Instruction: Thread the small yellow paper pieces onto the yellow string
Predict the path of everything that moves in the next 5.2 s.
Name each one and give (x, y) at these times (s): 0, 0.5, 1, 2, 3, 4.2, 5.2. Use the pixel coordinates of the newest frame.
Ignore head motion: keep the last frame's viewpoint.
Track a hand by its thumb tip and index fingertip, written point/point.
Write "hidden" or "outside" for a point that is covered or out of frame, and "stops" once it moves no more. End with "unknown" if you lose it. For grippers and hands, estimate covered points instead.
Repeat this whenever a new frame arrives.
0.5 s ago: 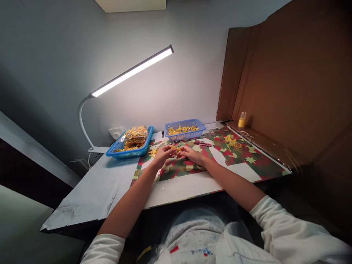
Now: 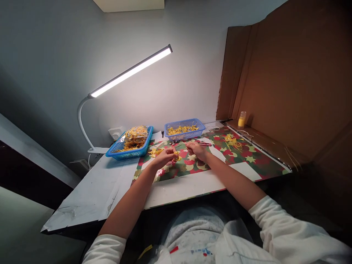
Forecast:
yellow string with threaded yellow paper pieces: (176, 155) (159, 145) (155, 144) (184, 163) (184, 163) (183, 160) (181, 161)
left hand: (179, 157)/(174, 156) (158, 142)/(157, 143) (154, 144)/(154, 144) (185, 164)/(183, 165) (178, 165)/(184, 164) (178, 160)/(181, 161) (179, 124)/(176, 131)
right hand: (183, 143)/(191, 148) (215, 120)/(216, 131) (215, 125)/(217, 128) (238, 124)/(237, 126) (238, 128)/(239, 128) (201, 136)/(205, 140) (185, 122)/(191, 127)

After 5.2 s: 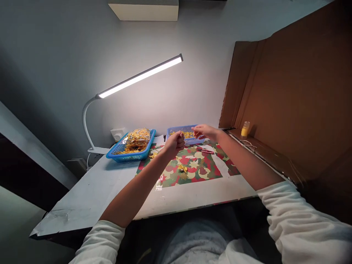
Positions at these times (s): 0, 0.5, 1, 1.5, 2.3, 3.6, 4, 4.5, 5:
yellow string with threaded yellow paper pieces: (183, 168) (184, 168) (183, 168) (187, 172) (193, 173) stops
left hand: (184, 130)/(180, 137) (190, 140)/(184, 144) (187, 161)/(185, 159) (188, 171)/(187, 173) (191, 169)/(189, 169) (165, 146)/(164, 148) (177, 153)/(177, 156) (183, 153)/(180, 154) (179, 160)/(176, 162)
right hand: (189, 129)/(195, 134) (187, 135)/(184, 140) (198, 113)/(197, 116) (214, 85)/(213, 89) (192, 106)/(192, 103) (200, 132)/(203, 139) (188, 154)/(189, 153) (188, 155)/(189, 155) (192, 154)/(190, 155)

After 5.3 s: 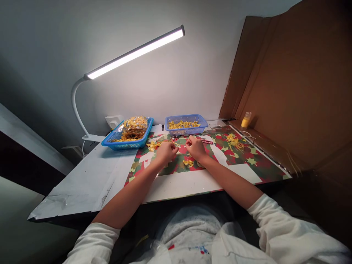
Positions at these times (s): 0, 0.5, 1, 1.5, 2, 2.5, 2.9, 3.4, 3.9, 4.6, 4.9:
left hand: (178, 148)/(176, 154) (182, 144)/(182, 148) (184, 144)/(183, 145) (186, 147)/(183, 147) (185, 145)/(181, 147) (183, 144)/(178, 145) (184, 145)/(182, 144) stops

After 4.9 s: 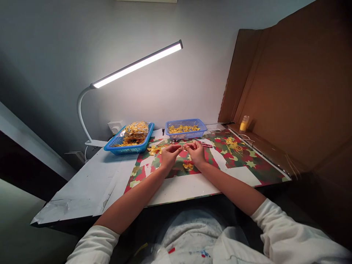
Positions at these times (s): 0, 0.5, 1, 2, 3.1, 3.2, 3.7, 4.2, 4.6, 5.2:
yellow string with threaded yellow paper pieces: (188, 166) (188, 167) (188, 166) (188, 165) (188, 163) (188, 158) (188, 155) (187, 152) (187, 152) (183, 152)
left hand: (183, 148)/(181, 147) (183, 147)/(181, 149) (184, 148)/(183, 149) (188, 153)/(187, 151) (192, 165)/(184, 168) (190, 159)/(183, 163) (188, 155)/(185, 157) (188, 157)/(185, 154) (188, 153)/(185, 155) (187, 151)/(184, 154)
right hand: (184, 145)/(194, 149) (183, 145)/(192, 148) (204, 139)/(209, 142) (187, 151)/(188, 156) (190, 152)/(193, 157) (189, 151)/(192, 156) (188, 153)/(191, 155) (190, 150)/(191, 151) (190, 150)/(191, 151) (187, 149)/(188, 152)

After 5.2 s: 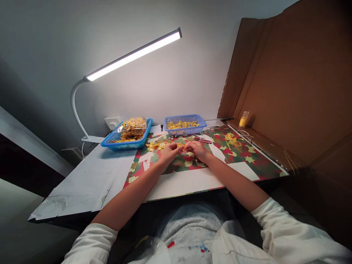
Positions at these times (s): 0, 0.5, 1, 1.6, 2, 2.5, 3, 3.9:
yellow string with threaded yellow paper pieces: (182, 148) (182, 153) (181, 153) (181, 156) (182, 152) (184, 156) (189, 156) (190, 156)
left hand: (186, 146)/(183, 149) (183, 152)/(179, 155) (182, 151)/(178, 153) (182, 154)/(179, 155) (181, 152)/(181, 149) (185, 154)/(184, 157) (187, 157)/(188, 159) (187, 156)/(187, 152)
right hand: (186, 145)/(186, 148) (188, 154)/(189, 153) (187, 144)/(191, 147) stops

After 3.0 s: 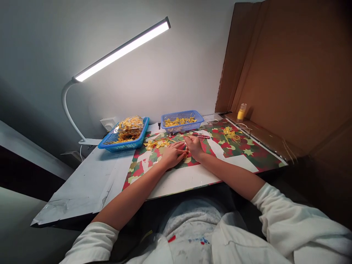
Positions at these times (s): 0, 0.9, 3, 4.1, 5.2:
yellow string with threaded yellow paper pieces: (187, 153) (188, 153) (182, 150) (181, 144) (181, 151)
left hand: (185, 154)/(187, 156) (185, 153)/(185, 149) (184, 147)/(182, 149) (185, 146)/(183, 148) (183, 150)/(179, 153)
right hand: (185, 138)/(190, 143) (183, 140)/(190, 142) (194, 131)/(196, 137) (184, 144)/(186, 147) (185, 145)/(189, 151)

